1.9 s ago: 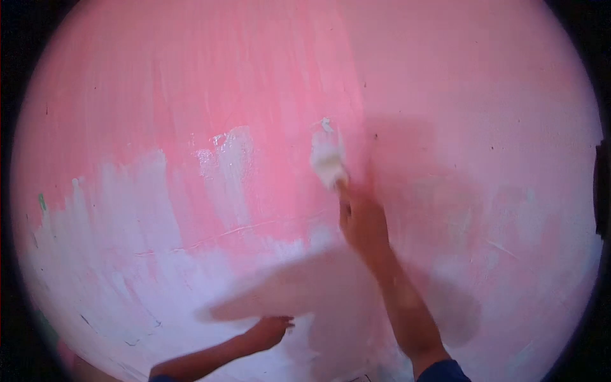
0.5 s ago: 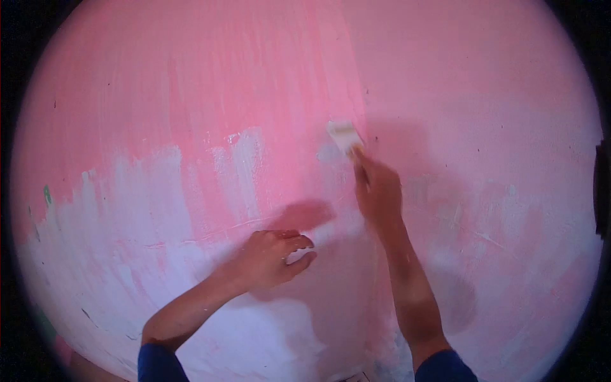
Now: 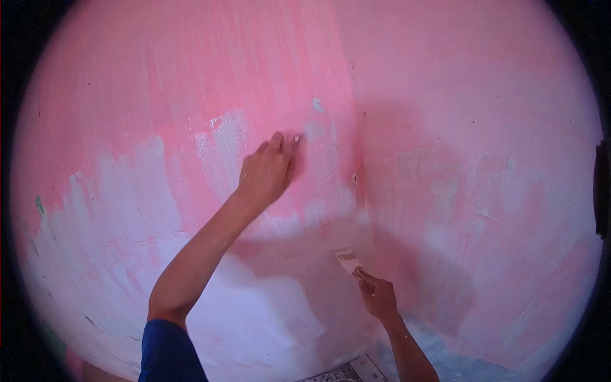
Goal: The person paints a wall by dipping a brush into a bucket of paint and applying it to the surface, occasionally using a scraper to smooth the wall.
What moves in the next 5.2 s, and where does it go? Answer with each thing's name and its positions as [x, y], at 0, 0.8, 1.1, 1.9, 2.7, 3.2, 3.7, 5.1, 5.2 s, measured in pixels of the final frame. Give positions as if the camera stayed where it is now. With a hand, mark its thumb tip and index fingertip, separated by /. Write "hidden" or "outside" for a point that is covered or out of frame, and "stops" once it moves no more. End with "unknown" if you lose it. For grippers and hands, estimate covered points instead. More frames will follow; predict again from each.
wooden-handled paintbrush: [354, 266] [350, 285] [356, 300] outside outside [351, 334] [295, 148] [316, 161] [313, 96]
left hand: [289, 163]/[294, 143] [305, 154]/[308, 135] [318, 260]/[322, 246] outside outside [310, 351]/[311, 344] [246, 197]/[245, 183] [259, 203]/[257, 188] [267, 202]/[265, 187]
right hand: [360, 284]/[358, 273] [358, 299]/[358, 289] [362, 314]/[362, 304] outside outside [355, 345]/[354, 341] [307, 186]/[305, 172] [329, 161]/[335, 164] [326, 106]/[334, 110]

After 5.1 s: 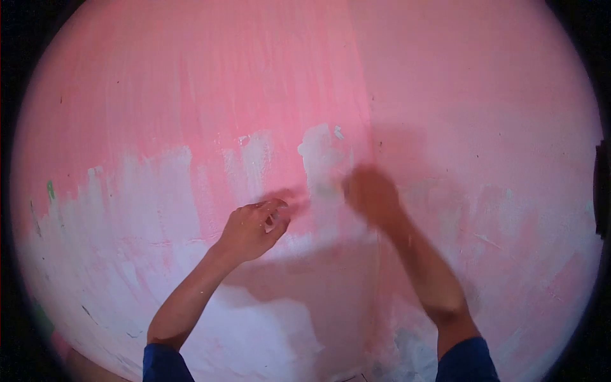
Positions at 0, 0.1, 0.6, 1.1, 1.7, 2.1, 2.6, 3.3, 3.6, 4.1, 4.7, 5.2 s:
wooden-handled paintbrush: [338, 187] [340, 126] [361, 147] [366, 261] [357, 188] [373, 313] [368, 328] [316, 152] [315, 237] [314, 279] [294, 274] [265, 284]
left hand: [284, 223]/[283, 208] [292, 222]/[291, 208] [317, 219]/[315, 207] [336, 217]/[334, 206] [364, 103]/[354, 93] [392, 130]/[383, 133] [404, 94]/[388, 100] [324, 244]/[305, 220] [271, 269]/[254, 247] [234, 268]/[224, 253] [224, 269]/[217, 255] [192, 280]/[187, 266]
right hand: [350, 188]/[355, 191] [351, 137]/[358, 141] [367, 166]/[373, 173] [373, 271]/[370, 268] [362, 210]/[365, 192] [377, 329]/[378, 316] [371, 341]/[372, 330] [326, 180]/[321, 162] [329, 254]/[321, 242] [326, 291]/[325, 277] [303, 279]/[304, 266] [276, 293]/[267, 274]

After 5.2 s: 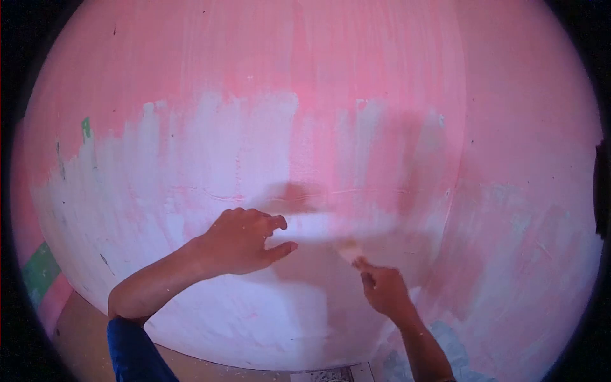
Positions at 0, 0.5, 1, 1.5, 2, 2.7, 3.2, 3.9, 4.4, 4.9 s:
wooden-handled paintbrush: [356, 258] [321, 300] [323, 146] [326, 135] [330, 247] outside outside outside [390, 326] [324, 151]
left hand: [295, 248]/[280, 230] [274, 268]/[264, 253] [285, 279]/[279, 263] [263, 288]/[258, 273] [288, 286]/[290, 274] outside outside outside [336, 334]/[337, 328] [295, 226]/[295, 215]
right hand: [366, 269]/[361, 247] [325, 305]/[324, 290] [326, 174]/[323, 173] [325, 169]/[330, 150] [331, 272]/[325, 263] outside outside outside [387, 343]/[392, 332] [331, 196]/[333, 168]

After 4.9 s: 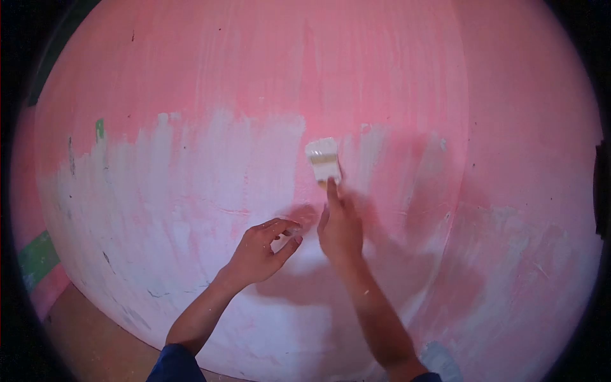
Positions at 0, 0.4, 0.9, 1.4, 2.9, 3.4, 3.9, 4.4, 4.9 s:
wooden-handled paintbrush: [327, 173] [335, 164] [363, 179] [315, 150] [420, 166] [440, 234] [430, 293] [413, 334] [407, 324]
left hand: [296, 243]/[296, 233] [281, 254]/[279, 248] [273, 249]/[273, 245] [274, 246]/[272, 238] [375, 264]/[369, 255] [400, 274]/[395, 264] [429, 275]/[426, 267] [425, 283]/[420, 273] [388, 326]/[389, 319]
right hand: [331, 217]/[335, 190] [332, 209]/[337, 186] [375, 214]/[374, 198] [330, 152]/[335, 153] [431, 170]/[432, 168] [446, 255]/[445, 248] [440, 292]/[440, 281] [416, 332]/[419, 320] [406, 335]/[411, 323]

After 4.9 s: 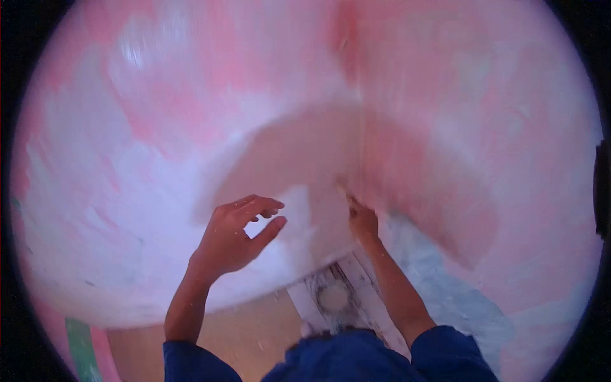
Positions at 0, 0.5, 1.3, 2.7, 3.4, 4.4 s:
wooden-handled paintbrush: [347, 194] [339, 308] [338, 303] [374, 13] [367, 100] [366, 68]
left hand: [283, 223]/[282, 211] [317, 316]/[313, 308] [315, 322]/[312, 322] [289, 88]/[285, 79] [312, 96]/[306, 87] [304, 116]/[298, 105]
right hand: [352, 208]/[353, 192] [343, 307]/[343, 307] [339, 306]/[340, 307] [385, 52]/[384, 33] [372, 115]/[371, 105] [371, 101]/[371, 78]

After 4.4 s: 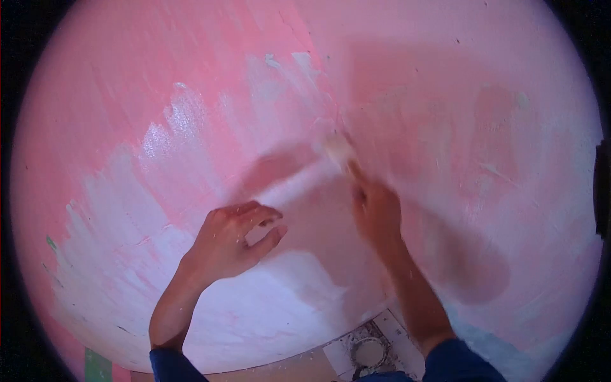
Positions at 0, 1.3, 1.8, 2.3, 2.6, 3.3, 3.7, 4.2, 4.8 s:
wooden-handled paintbrush: [346, 159] [247, 137] [357, 324] [313, 349] [299, 359] outside outside outside outside
left hand: [280, 229]/[277, 220] [267, 336]/[266, 328] [258, 358]/[261, 355] [251, 357]/[255, 358] [241, 361]/[245, 364] outside outside [264, 370]/[269, 376] outside
right hand: [354, 189]/[351, 167] [271, 179]/[262, 160] [357, 335]/[358, 325] [314, 359]/[318, 349] [298, 369]/[304, 359] outside outside outside outside

